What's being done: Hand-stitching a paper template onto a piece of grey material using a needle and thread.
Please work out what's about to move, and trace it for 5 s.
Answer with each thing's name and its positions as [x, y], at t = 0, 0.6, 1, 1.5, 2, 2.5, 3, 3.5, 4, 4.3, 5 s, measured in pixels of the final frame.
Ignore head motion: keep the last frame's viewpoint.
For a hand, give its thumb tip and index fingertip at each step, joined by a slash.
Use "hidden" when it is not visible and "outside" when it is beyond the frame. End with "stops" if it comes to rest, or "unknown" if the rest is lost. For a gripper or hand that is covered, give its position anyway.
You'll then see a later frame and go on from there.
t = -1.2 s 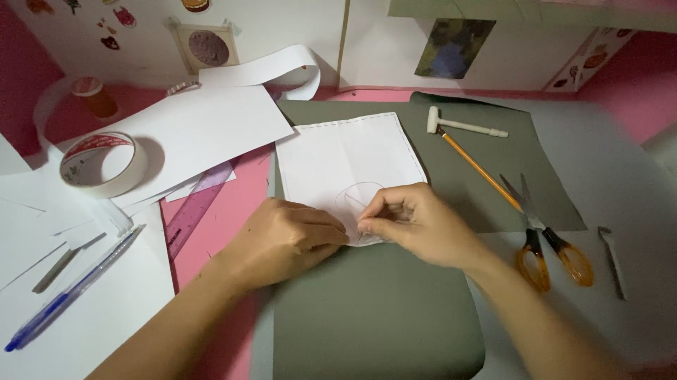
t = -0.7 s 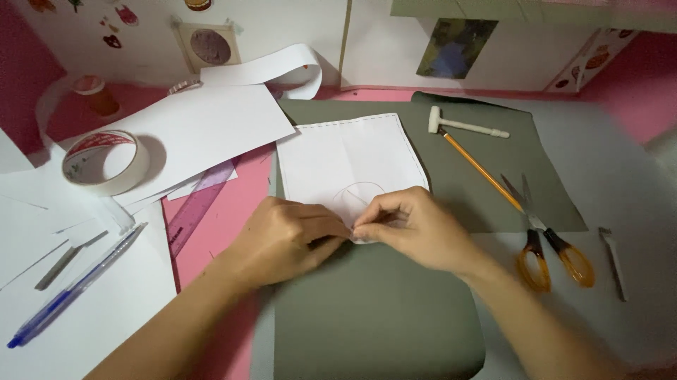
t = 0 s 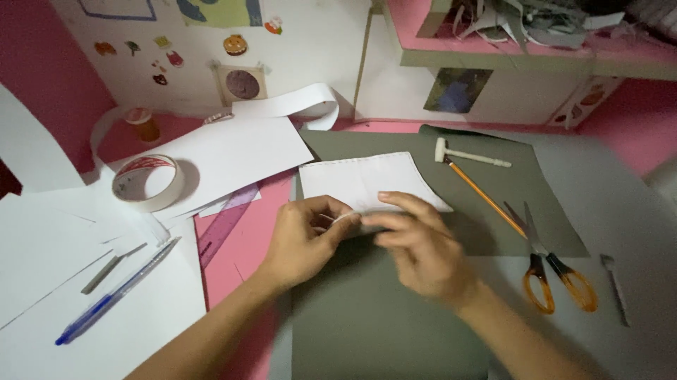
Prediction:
left hand: [352, 214]/[350, 215] [349, 211]/[349, 213] [312, 183]/[309, 188] [339, 207]/[340, 211] [354, 270]/[366, 266] [355, 273]/[367, 261] [355, 273]/[364, 261] [355, 274]/[363, 264] [356, 273]/[366, 264] [359, 275]/[365, 265] [360, 248]/[355, 245]
right hand: [373, 239]/[376, 244] [369, 239]/[363, 240] [523, 145]/[519, 149] [569, 145]/[579, 134] [405, 222]/[395, 220] [372, 247]/[365, 244] [373, 252]/[367, 248] [372, 253]/[370, 249] [373, 252]/[372, 249] stops

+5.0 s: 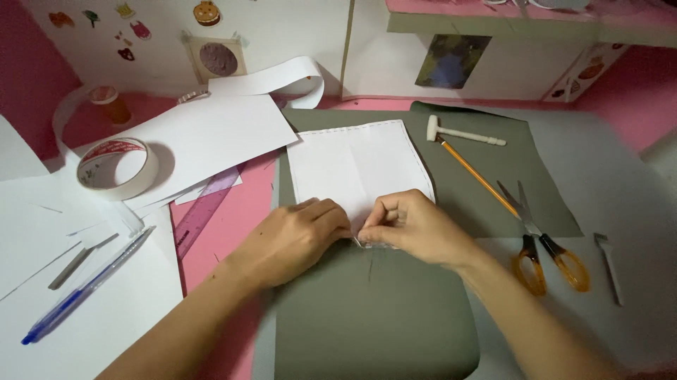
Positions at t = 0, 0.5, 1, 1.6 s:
white paper template stitched to grey material: [359, 180] [365, 177] [351, 135] [355, 164]
sewing needle with thread: [362, 243] [432, 161] [409, 172] [372, 188]
left hand: [346, 232]/[341, 229] [333, 214]/[330, 216] [292, 157]/[296, 166] [342, 196]/[348, 200]
right hand: [362, 236]/[363, 233] [453, 151]/[449, 152] [458, 191]/[469, 204] [380, 189]/[389, 197]

